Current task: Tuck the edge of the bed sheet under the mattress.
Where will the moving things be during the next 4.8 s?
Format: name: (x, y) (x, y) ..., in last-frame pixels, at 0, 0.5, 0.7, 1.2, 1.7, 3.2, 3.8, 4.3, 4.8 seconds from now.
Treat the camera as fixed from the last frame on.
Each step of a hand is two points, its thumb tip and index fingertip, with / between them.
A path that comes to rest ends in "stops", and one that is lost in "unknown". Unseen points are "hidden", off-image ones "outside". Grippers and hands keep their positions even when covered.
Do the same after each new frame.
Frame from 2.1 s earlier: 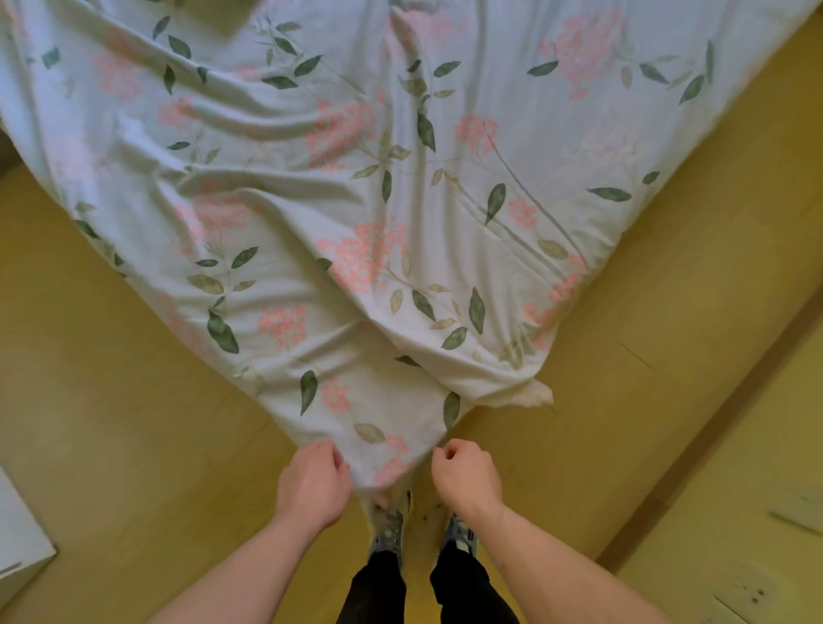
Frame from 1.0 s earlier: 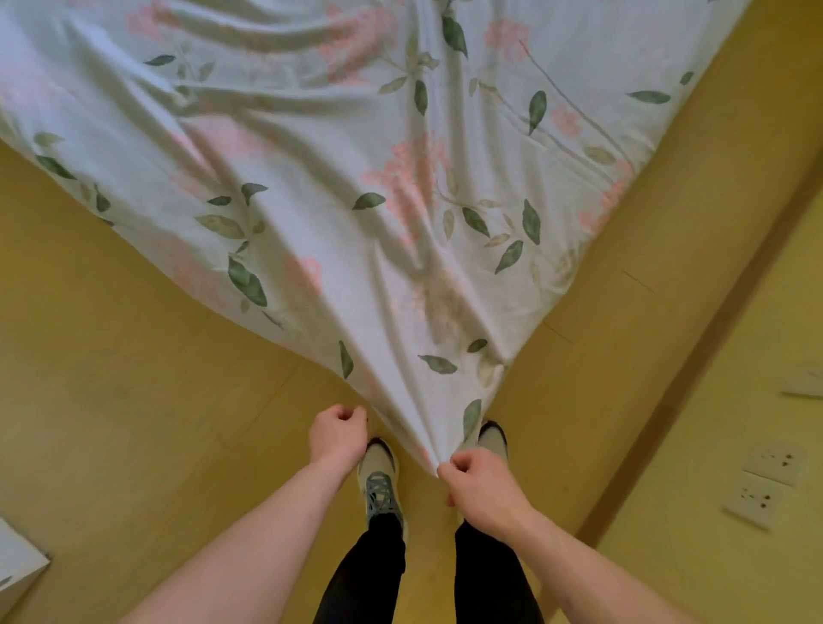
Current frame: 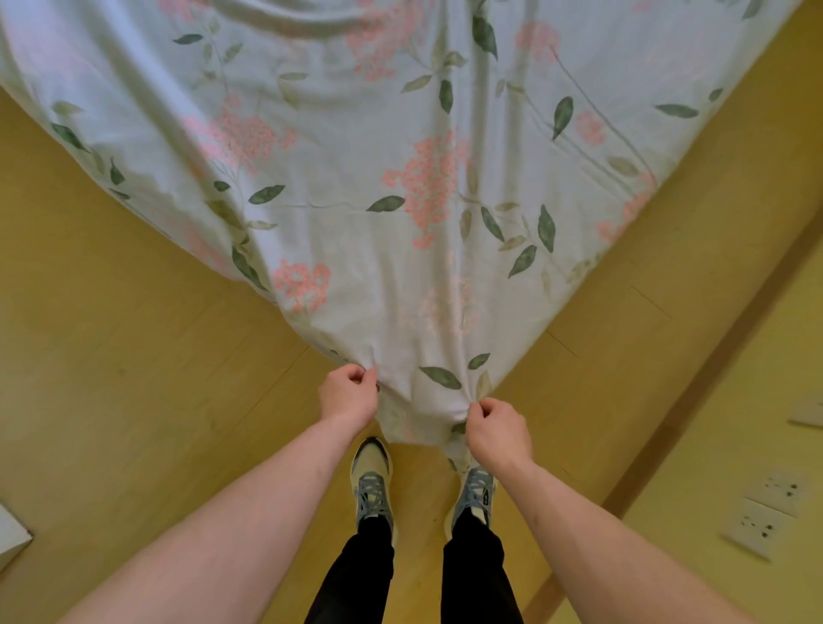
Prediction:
light blue floral bed sheet: (392, 161) (402, 140) (401, 141) (378, 112) (354, 118) (328, 85) (276, 70) (275, 66) (269, 5)
left hand: (370, 366)/(376, 385) (351, 368)/(350, 385) (322, 306)/(294, 283) (325, 287)/(292, 233) (285, 230)/(210, 199) (285, 222)/(211, 188) (152, 176)/(148, 196) (128, 195)/(119, 215) (48, 82)/(38, 106)
right hand: (481, 406)/(477, 431) (510, 352)/(550, 326) (486, 351)/(529, 302) (440, 321)/(485, 260) (366, 322)/(464, 260) (366, 315)/(462, 246) (222, 250)/(242, 242) (244, 267)/(236, 270) (172, 165)/(201, 136)

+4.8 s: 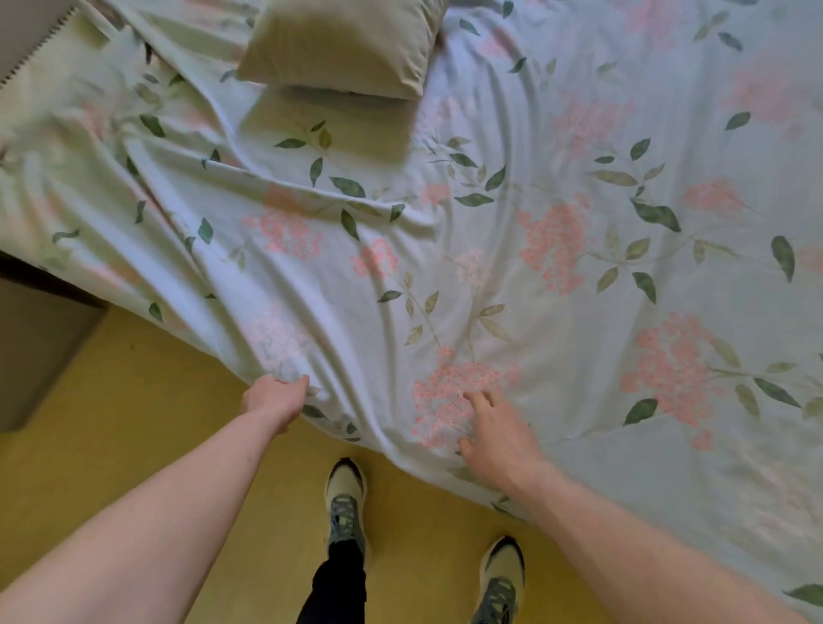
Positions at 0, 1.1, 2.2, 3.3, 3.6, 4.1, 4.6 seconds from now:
light blue floral bed sheet: (476, 244) (317, 216) (264, 202) (192, 149) (156, 141) (59, 62) (2, 52)
left hand: (303, 376)/(292, 396) (219, 351)/(209, 357) (118, 296)/(122, 307) outside outside outside outside
right hand: (464, 433)/(467, 389) (305, 370)/(310, 371) (181, 290)/(195, 269) (81, 221)/(112, 205) (45, 187)/(73, 171) (23, 113)/(36, 93) outside

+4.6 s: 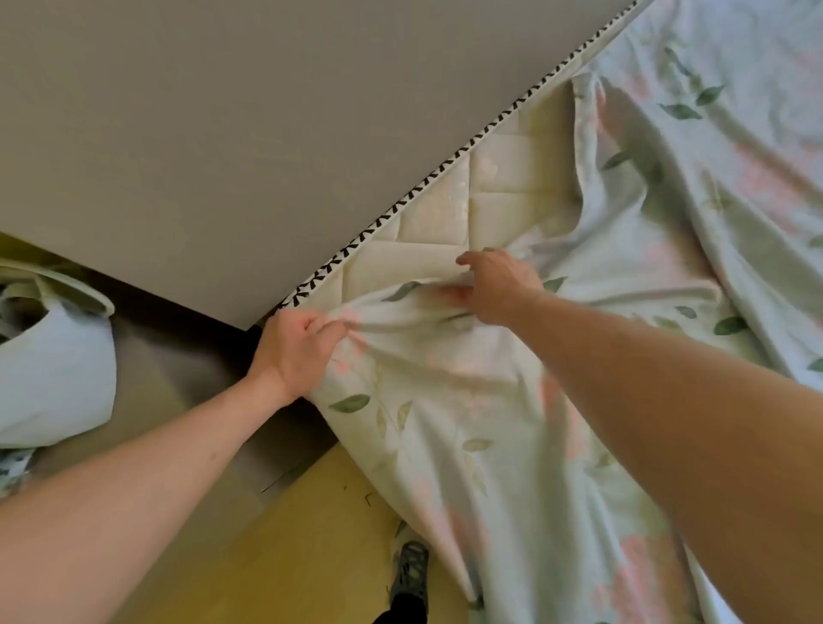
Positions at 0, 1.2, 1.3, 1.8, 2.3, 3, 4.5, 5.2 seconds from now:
light blue floral bed sheet: (617, 296) (576, 306) (574, 309) (582, 349) (614, 382) (642, 354) (705, 476) (783, 588)
left hand: (348, 324)/(309, 346) (276, 316)/(257, 310) (297, 344)/(275, 327) (337, 412)/(336, 438) (348, 377)/(337, 360) (404, 280)/(398, 256) (488, 569)/(470, 492) outside
right hand: (467, 286)/(460, 262) (385, 374)/(392, 318) (383, 370)/(397, 322) (436, 513)/(432, 513) (429, 514)/(434, 490) (466, 501)/(519, 400) outside outside

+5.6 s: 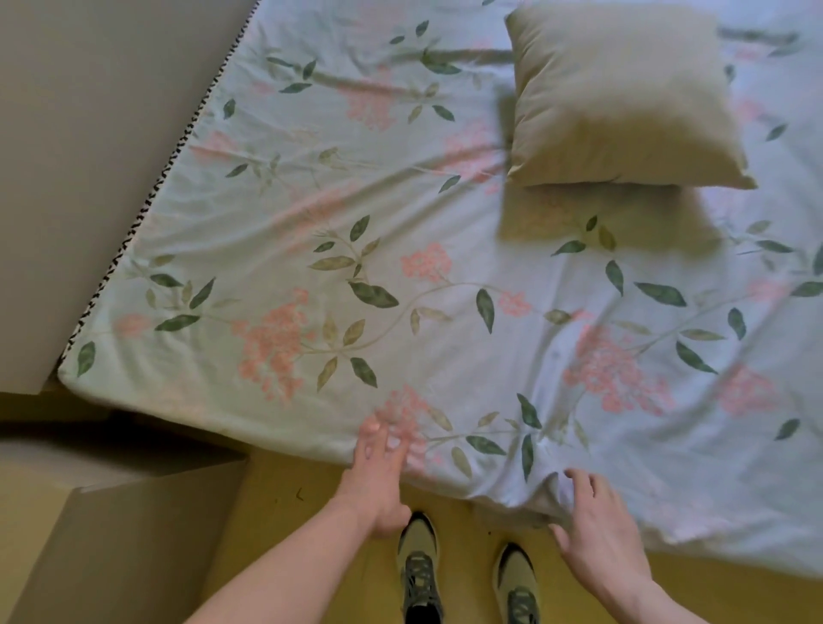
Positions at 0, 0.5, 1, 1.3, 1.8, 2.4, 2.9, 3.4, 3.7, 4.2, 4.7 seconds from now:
light blue floral bed sheet: (463, 283) (506, 306) (580, 323) (636, 316) (698, 313) (727, 328) (766, 333) outside outside outside outside
left hand: (402, 499)/(403, 429) (408, 497)/(405, 430) (559, 499)/(561, 439) (584, 535)/(579, 465) (650, 538)/(627, 471) (640, 533)/(622, 466) (639, 539)/(622, 468) (820, 549)/(803, 486) outside outside outside
right hand: (545, 520)/(563, 474) (606, 522)/(603, 529) (663, 532)/(652, 553) (714, 557)/(708, 586) (808, 557)/(800, 596) outside/(822, 616) outside outside outside outside outside

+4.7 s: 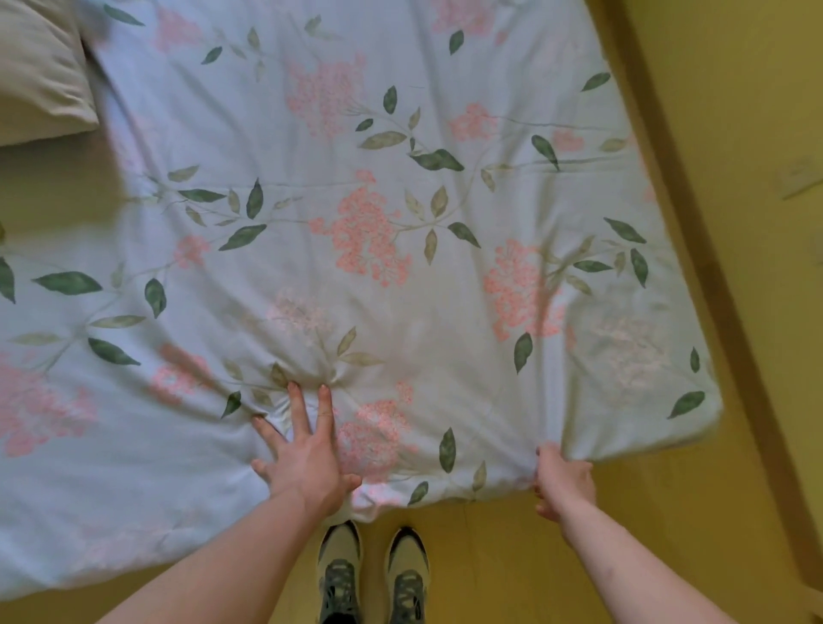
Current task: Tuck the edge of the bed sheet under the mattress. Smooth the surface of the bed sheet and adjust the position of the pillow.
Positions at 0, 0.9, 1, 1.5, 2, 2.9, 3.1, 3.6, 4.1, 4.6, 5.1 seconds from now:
light blue floral bed sheet: (347, 270) (389, 262) (405, 258) (439, 251) (465, 253) (457, 245) (453, 245) (209, 205) stops
left hand: (366, 473)/(322, 386) (393, 442)/(340, 392) (444, 443)/(392, 385) (516, 451)/(479, 388) (513, 456)/(480, 388) (528, 478)/(501, 400) (540, 479)/(517, 398) (584, 503)/(545, 440) outside/(560, 612) unknown
right hand: (543, 445)/(556, 472) (592, 429)/(609, 463) (636, 420)/(644, 451) (739, 470)/(724, 475) (721, 429)/(701, 439) (763, 440)/(756, 413) (701, 437)/(714, 373) (777, 459)/(752, 392) outside unknown

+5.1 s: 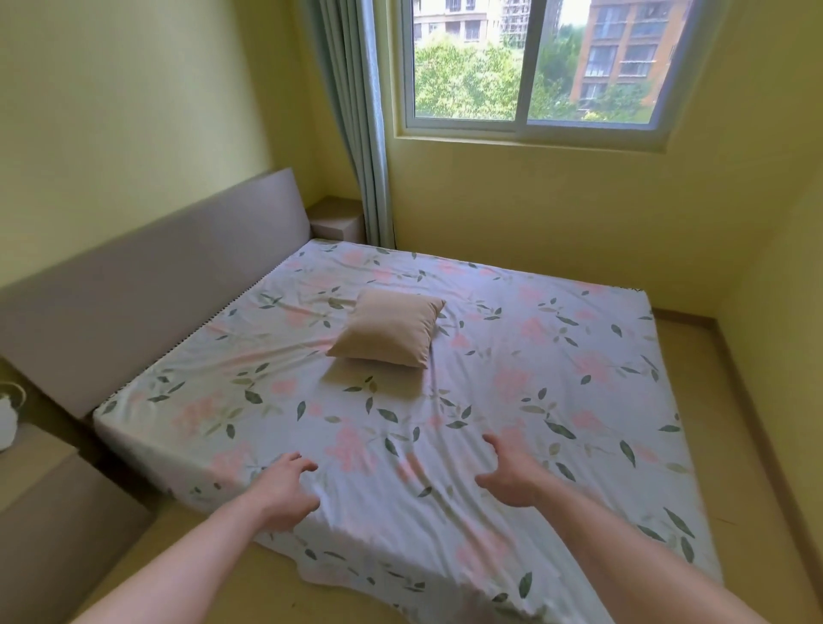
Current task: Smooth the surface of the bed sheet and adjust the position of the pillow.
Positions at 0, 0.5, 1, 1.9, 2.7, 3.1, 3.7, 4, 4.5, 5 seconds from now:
light blue floral bed sheet: (411, 399) (411, 399) (411, 399) (411, 399) (411, 399) (259, 328) (244, 346) (250, 349) (252, 361) (248, 371)
left hand: (315, 495)/(317, 461) (264, 448)/(265, 421) (182, 447)/(176, 425) (106, 372)/(114, 360) (118, 344)/(123, 340) (144, 362)/(142, 360) (162, 355)/(158, 359) (157, 359)/(154, 359) (146, 404)/(143, 390) (105, 420)/(92, 412)
right hand: (480, 476)/(487, 432) (407, 426)/(414, 392) (319, 395)/(323, 370) (231, 356)/(249, 341) (205, 344)/(224, 335) (201, 371)/(220, 362) (211, 395)/(211, 394) (208, 393)/(206, 396) (180, 442)/(205, 428) (196, 460)/(208, 462)

